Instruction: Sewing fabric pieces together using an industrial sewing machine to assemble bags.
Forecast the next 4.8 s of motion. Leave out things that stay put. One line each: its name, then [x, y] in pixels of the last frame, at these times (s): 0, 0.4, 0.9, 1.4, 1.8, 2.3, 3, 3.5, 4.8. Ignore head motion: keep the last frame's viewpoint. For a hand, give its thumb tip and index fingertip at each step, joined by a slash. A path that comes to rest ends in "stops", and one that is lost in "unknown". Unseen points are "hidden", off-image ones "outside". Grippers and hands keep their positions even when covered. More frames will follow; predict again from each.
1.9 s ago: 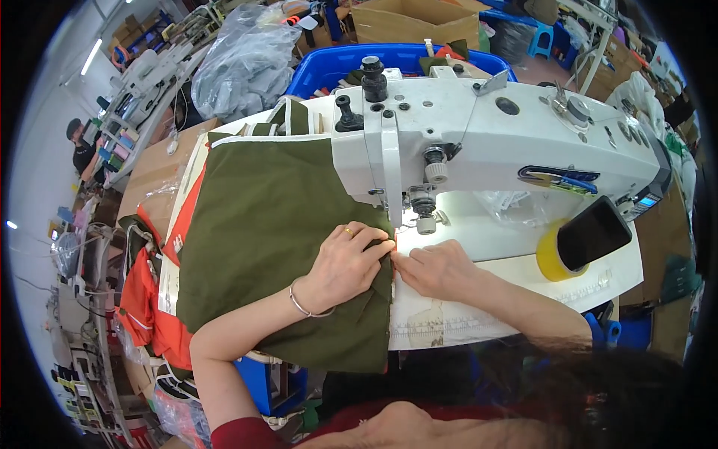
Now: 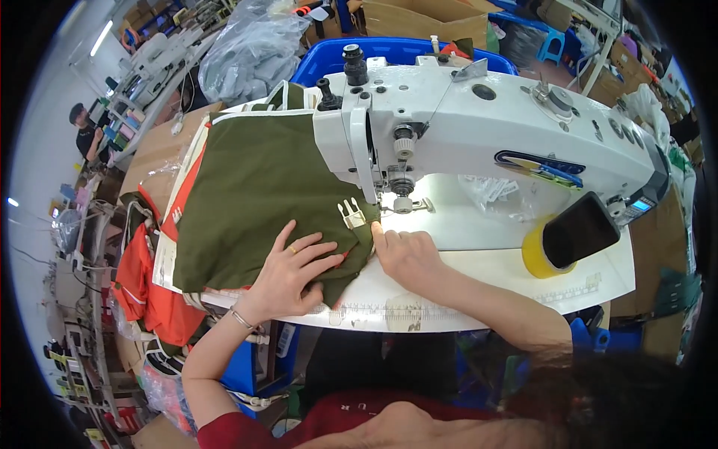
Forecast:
olive green and orange bag with white buckle and straps: [264, 202] [267, 200] [274, 194] [275, 187] [273, 187] [272, 186] [258, 205] [254, 210] [232, 227]
left hand: [314, 284]/[340, 261] [358, 245]/[372, 228] [365, 228]/[373, 215] [360, 224]/[370, 212] [359, 215]/[369, 205] [358, 206]/[367, 197] [327, 259]/[340, 246] [339, 260]/[353, 237] [225, 238]/[207, 215]
right hand: [387, 249]/[376, 225] [385, 263]/[380, 240] [385, 258]/[383, 230] [383, 258]/[380, 229] [381, 256]/[384, 227] [381, 257]/[377, 234] [390, 250]/[386, 244] [394, 248]/[387, 243] [412, 215]/[410, 208]

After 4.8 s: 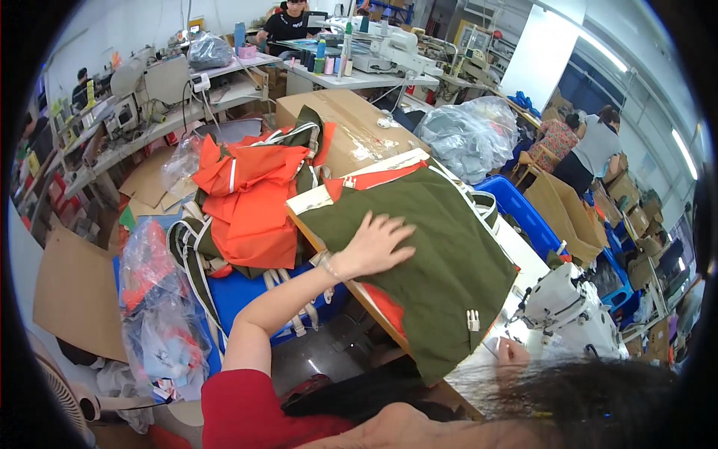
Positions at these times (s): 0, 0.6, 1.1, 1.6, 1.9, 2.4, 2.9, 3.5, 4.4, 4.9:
olive green and orange bag with white buckle and straps: [432, 258] [416, 276] [417, 281] [402, 270] [411, 277] [420, 275] [434, 253] [433, 248] [423, 246] [438, 261]
left hand: [416, 257]/[421, 231] [432, 353]/[436, 320] [420, 346]/[428, 317] [345, 273]/[358, 259] [346, 324]/[366, 318] [379, 362]/[409, 354] [372, 222]/[383, 220] [368, 193]/[379, 200] [352, 192]/[365, 199] [364, 226]/[365, 240]
right hand: [500, 346]/[501, 341] [487, 329]/[495, 315] [481, 329]/[488, 317] [471, 343]/[472, 332] [466, 347]/[465, 338] [462, 344]/[463, 336] [461, 345]/[461, 340] stops

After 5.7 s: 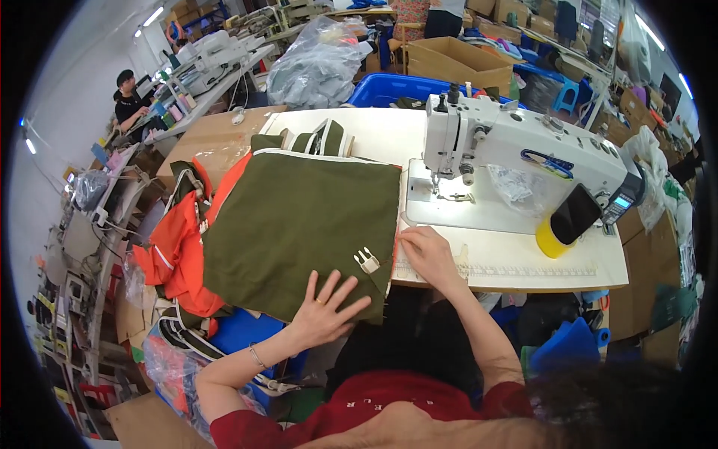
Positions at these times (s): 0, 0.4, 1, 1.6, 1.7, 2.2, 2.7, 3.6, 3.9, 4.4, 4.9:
olive green and orange bag with white buckle and straps: [305, 230] [287, 201] [151, 197] [272, 221] [296, 222] [284, 221] [236, 217] [227, 30] [337, 158] [418, 103] [411, 108]
left hand: [345, 325]/[367, 296] [188, 221]/[192, 202] [92, 277]/[99, 261] [190, 175]/[198, 177] [203, 187]/[206, 189] [299, 227]/[286, 173] [188, 200]/[193, 187] [191, 74]/[204, 69] [301, 180]/[312, 170] [394, 98]/[394, 85] [344, 171]/[349, 159]
right hand: [405, 242]/[402, 236] [405, 244]/[402, 236] [299, 279]/[303, 193] [336, 192]/[349, 169] [352, 194]/[359, 181] [338, 184]/[327, 158] [406, 211]/[396, 194] [401, 255]/[394, 248] [403, 255]/[396, 248] [405, 267]/[400, 259] [411, 261]/[403, 254]

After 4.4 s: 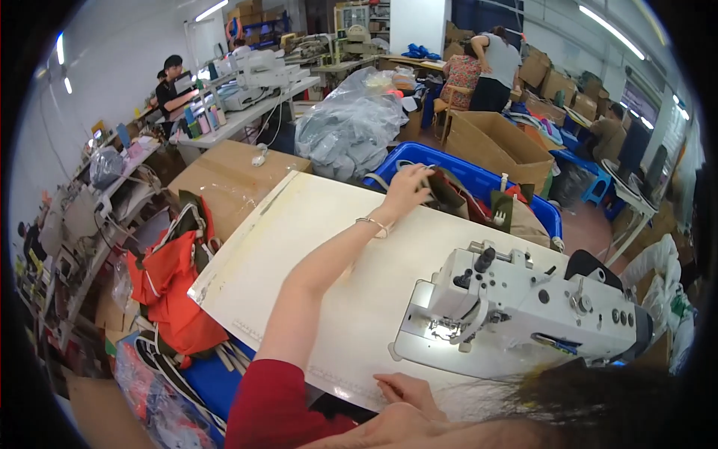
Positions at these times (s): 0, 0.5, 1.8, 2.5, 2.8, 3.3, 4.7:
orange and olive green bag with white zipper and pocket: [174, 286] [174, 286] [140, 239] [189, 297] [295, 280] [277, 313] [278, 305]
left hand: [422, 191]/[425, 176] [345, 267]/[354, 257] [87, 187]/[90, 190] [302, 183]/[315, 169] [311, 269]/[313, 247] [282, 336]/[287, 316] [164, 288]/[159, 283]
right hand: [379, 387]/[376, 378] [387, 380]/[381, 373] [395, 372]/[391, 366] [386, 374]/[383, 367] [386, 374]/[383, 366] [357, 355]/[370, 335] [338, 372]/[354, 346]

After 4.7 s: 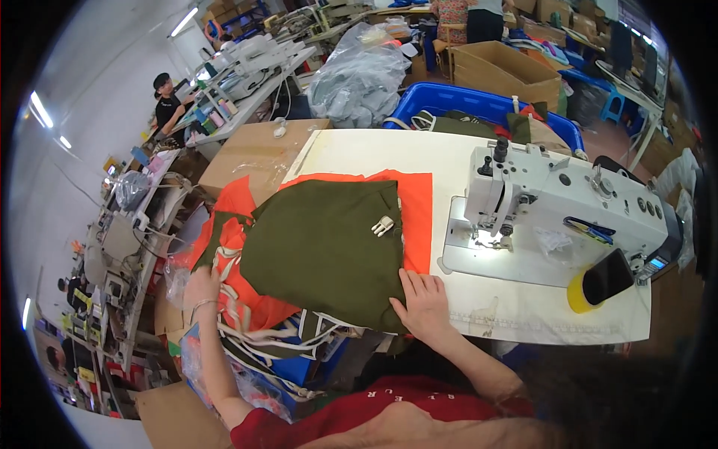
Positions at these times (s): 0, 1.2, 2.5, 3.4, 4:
orange and olive green bag with white zipper and pocket: [328, 247] [346, 256] [261, 202] [360, 236] [373, 245]
left hand: [216, 269]/[210, 266] [370, 191]/[364, 179] [223, 313]/[219, 307] [422, 241]/[431, 217] [433, 214]/[436, 190]
right hand: [395, 300]/[405, 271] [424, 340]/[427, 323] [368, 163]/[347, 143] [389, 346]/[403, 322] [402, 344]/[395, 335]

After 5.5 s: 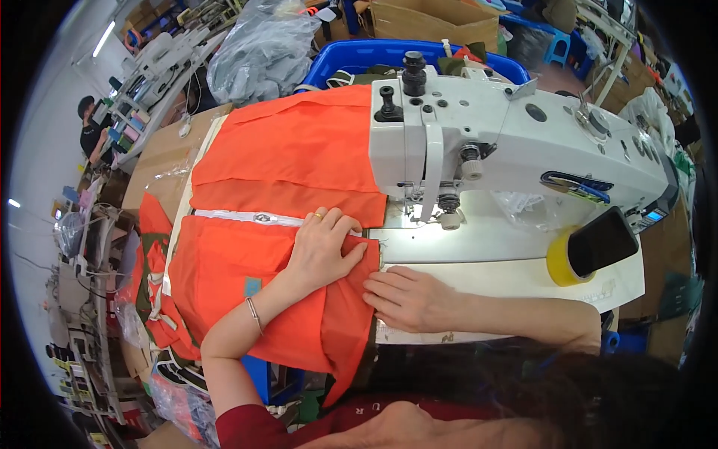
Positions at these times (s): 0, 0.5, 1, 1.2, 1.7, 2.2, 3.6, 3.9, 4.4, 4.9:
orange and olive green bag with white zipper and pocket: [286, 236] [290, 232] [304, 219] [302, 220] [302, 217] [304, 217] [304, 219] [304, 218] [296, 229] [300, 250]
left hand: [358, 245]/[355, 230] [373, 235]/[376, 197] [398, 217]/[392, 202] [395, 221]/[389, 201] [401, 224]/[396, 194] [408, 228]/[398, 193] [387, 246]/[407, 226] [387, 241]/[407, 222] [374, 265]/[406, 248] [365, 380]/[377, 360]
right hand: [384, 313]/[370, 296] [391, 306]/[381, 289] [411, 284]/[401, 265] [409, 285]/[397, 264] [411, 281]/[399, 250] [408, 281]/[403, 249] [417, 275]/[411, 256] [418, 271]/[413, 249] [423, 288]/[414, 271] [388, 374]/[404, 342]

